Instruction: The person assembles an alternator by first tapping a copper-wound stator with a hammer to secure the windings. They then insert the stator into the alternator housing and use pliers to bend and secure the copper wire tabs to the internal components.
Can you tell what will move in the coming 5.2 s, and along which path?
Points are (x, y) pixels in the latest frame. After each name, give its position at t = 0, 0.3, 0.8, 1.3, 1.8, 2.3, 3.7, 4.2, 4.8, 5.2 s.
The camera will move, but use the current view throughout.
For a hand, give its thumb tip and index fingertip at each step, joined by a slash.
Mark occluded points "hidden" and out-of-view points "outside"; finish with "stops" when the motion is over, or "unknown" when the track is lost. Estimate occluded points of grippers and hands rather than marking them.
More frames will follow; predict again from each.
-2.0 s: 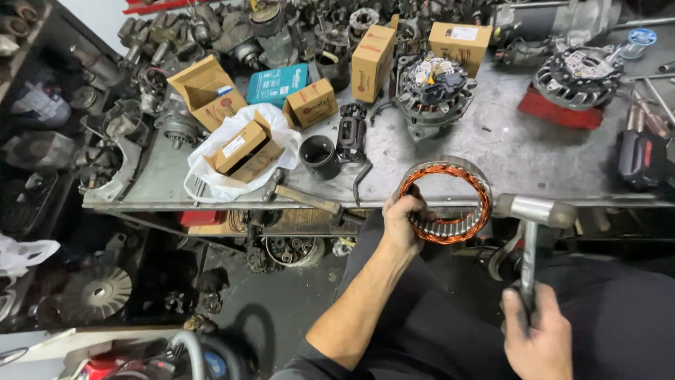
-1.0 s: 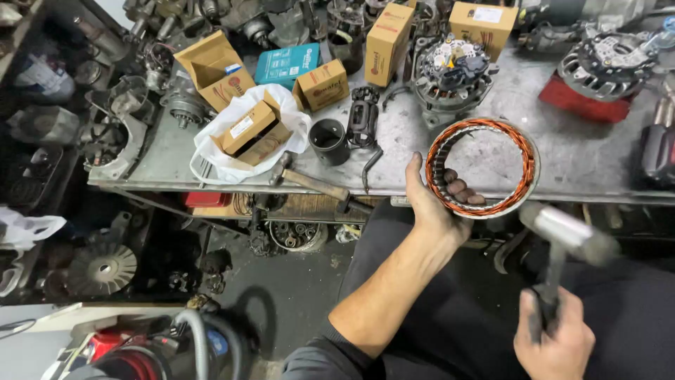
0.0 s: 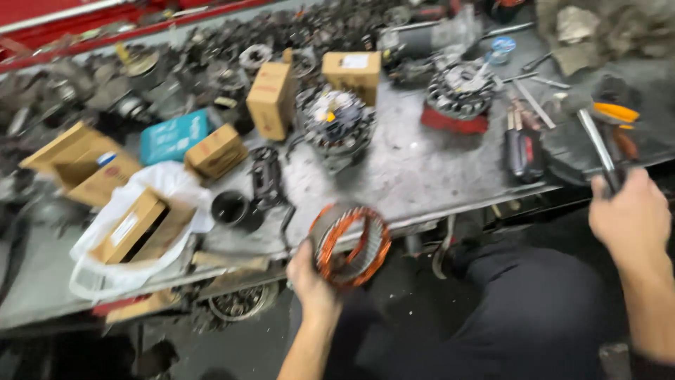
copper-wound stator ring: (349, 245) (356, 244) (452, 184) (568, 220) (561, 230) (583, 238) (556, 264) (547, 260) (549, 256) (554, 250)
metal-shafted hammer with black grip: (596, 142) (586, 91) (583, 116) stops
left hand: (307, 241)/(321, 232) (315, 248)/(326, 247) (444, 213)/(435, 198) (620, 277)/(608, 244) (590, 236)/(584, 228) (575, 245)/(579, 243) (472, 226)/(484, 214) (484, 231)/(482, 222) (478, 232)/(478, 221) (489, 232)/(493, 214)
right hand: (591, 179)/(615, 184) (589, 124)/(612, 124) (491, 206)/(492, 171) (630, 247)/(575, 201) (596, 256)/(554, 205) (588, 275)/(578, 222) (648, 293)/(550, 220) (634, 285)/(552, 219) (642, 272)/(546, 212) (637, 258)/(530, 211)

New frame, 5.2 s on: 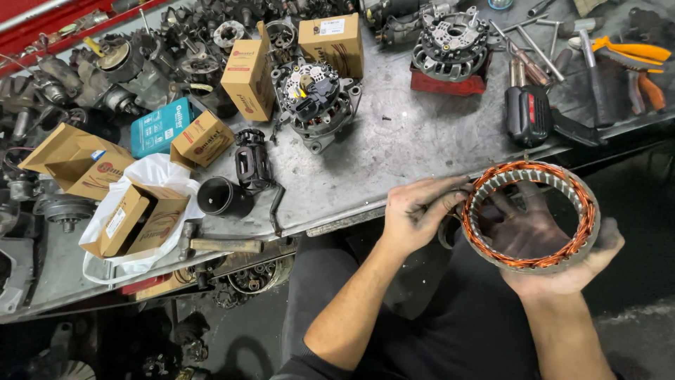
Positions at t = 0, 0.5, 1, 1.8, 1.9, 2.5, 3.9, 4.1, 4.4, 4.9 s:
copper-wound stator ring: (529, 216) (522, 223) (501, 228) (486, 227) (485, 225) (526, 148) (502, 144) (497, 138) (603, 148) outside
slotted aluminium alternator housing: (451, 46) (451, 46) (451, 46) (451, 46) (451, 46) hidden (450, 52) (443, 49) (447, 68) (511, 278)
left hand: (463, 200)/(467, 181) (462, 193)/(465, 158) (462, 190)/(470, 163) (456, 193)/(461, 173) (461, 190)/(462, 173) outside/(536, 366) (425, 76)/(446, 33) (420, 74)/(443, 39) (427, 112)/(433, 72) (488, 239)/(497, 256)
right hand: (613, 221)/(511, 176) (609, 222)/(512, 177) (580, 214)/(505, 180) (550, 222)/(499, 211) (548, 218)/(495, 206) (582, 137)/(534, 102) (566, 143)/(498, 122) (552, 138)/(494, 124) (564, 179)/(508, 155) outside/(609, 312)

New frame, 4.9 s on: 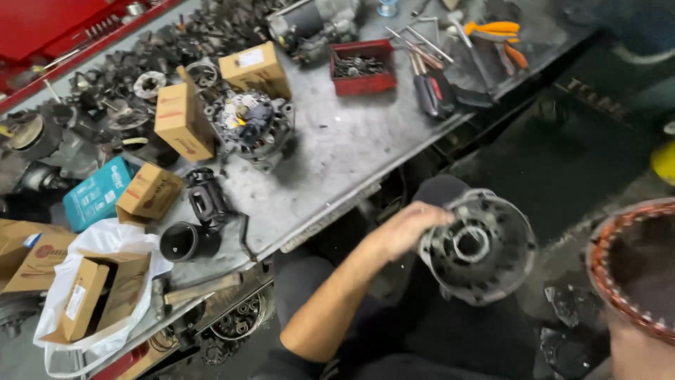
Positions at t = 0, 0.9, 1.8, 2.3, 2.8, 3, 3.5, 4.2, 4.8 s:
copper-wound stator ring: (639, 272) hidden (613, 325) (578, 330) (547, 295) (548, 296) (542, 294) (539, 294) (534, 291)
slotted aluminium alternator housing: (478, 246) (516, 280) (508, 269) stops
left hand: (451, 216)/(463, 230) (488, 242)/(488, 224) outside/(545, 252) (472, 292)/(509, 237) (519, 304)/(487, 240) (510, 304)/(488, 242) (499, 294)/(487, 237) (505, 295)/(488, 236) (497, 284)/(487, 235)

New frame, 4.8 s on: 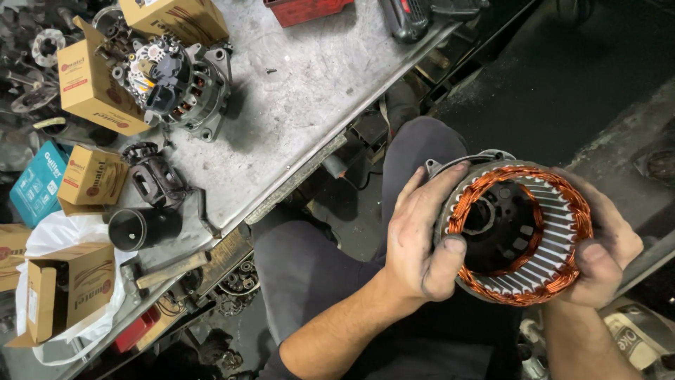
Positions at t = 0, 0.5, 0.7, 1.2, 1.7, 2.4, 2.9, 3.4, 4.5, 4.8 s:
copper-wound stator ring: (513, 232) (498, 232) (495, 233) (494, 229) (487, 227) (481, 238) (485, 245) (479, 252) (579, 225) (590, 233)
slotted aluminium alternator housing: (481, 211) (481, 211) (481, 211) (481, 211) (481, 211) (467, 215) (456, 213) (456, 222) (488, 225) (487, 252)
left hand: (464, 238)/(452, 175) (433, 234)/(428, 175) (432, 234)/(432, 174) (429, 221)/(440, 180) (418, 213)/(431, 177) (430, 291)/(400, 178) (433, 291)/(408, 196) (426, 292)/(411, 207) (497, 290)/(491, 195) (515, 330)/(503, 230)
right hand: (590, 242)/(568, 181) (564, 240)/(559, 187) (560, 246)/(558, 192) (559, 234)/(556, 186) (550, 236)/(550, 189) (548, 247)/(547, 191) (552, 246)/(544, 204) (548, 259)/(545, 206) (533, 288)/(537, 227) (578, 299)/(587, 203)

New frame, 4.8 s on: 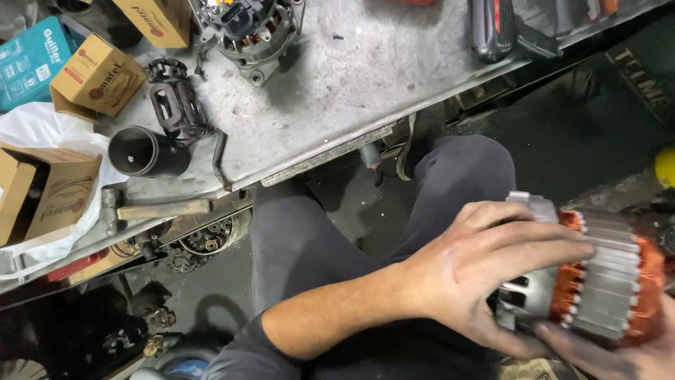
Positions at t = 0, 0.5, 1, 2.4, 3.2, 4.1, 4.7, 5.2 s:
copper-wound stator ring: (605, 277) (580, 271) (565, 270) (556, 253) (576, 248) (565, 256) (548, 257) (564, 260)
slotted aluminium alternator housing: (529, 269) (494, 264) (476, 263) (463, 257) (473, 250) (455, 253) (452, 254) (448, 258)
left hand: (541, 347)/(575, 250) (469, 298)/(506, 221) (452, 302)/(479, 220) (450, 295)/(468, 217) (464, 293)/(458, 227) (449, 284)/(458, 196) (448, 290)/(469, 215) (443, 290)/(466, 217)
right hand: (554, 334)/(583, 251) (527, 330)/(543, 263) (510, 326)/(531, 265) (510, 285)/(540, 242) (544, 288)/(543, 252) (579, 297)/(555, 245) (570, 298)/(552, 253) (562, 295)/(542, 247)

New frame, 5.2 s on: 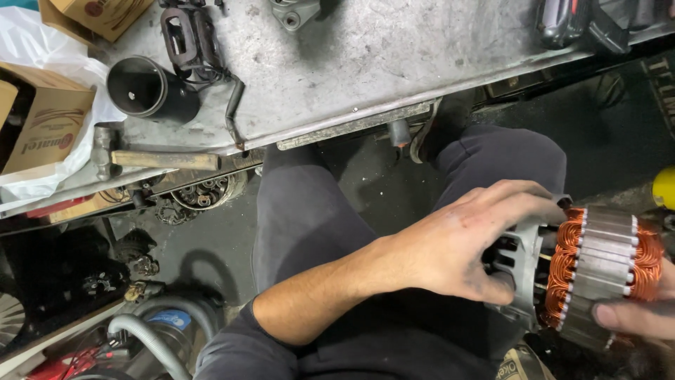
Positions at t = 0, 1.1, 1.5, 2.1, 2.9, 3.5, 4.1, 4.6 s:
copper-wound stator ring: (602, 274) (527, 250) (492, 233) (483, 243) (516, 266) (527, 261) (515, 271) (525, 273)
slotted aluminium alternator housing: (522, 264) (478, 236) (480, 227) (477, 230) (503, 249) (500, 248) (504, 251) (511, 252)
left hand: (508, 297)/(559, 224) (436, 249)/(468, 186) (424, 225)/(460, 172) (420, 221)/(462, 175) (437, 279)/(502, 200) (456, 326)/(493, 205) (440, 306)/(485, 198) (438, 302)/(491, 213)
right hand: (593, 310)/(578, 257) (545, 220)/(575, 154) (506, 204)/(515, 175) (487, 303)/(544, 180) (528, 325)/(590, 231) (542, 299)/(614, 224) (530, 308)/(599, 240) (558, 322)/(611, 236)

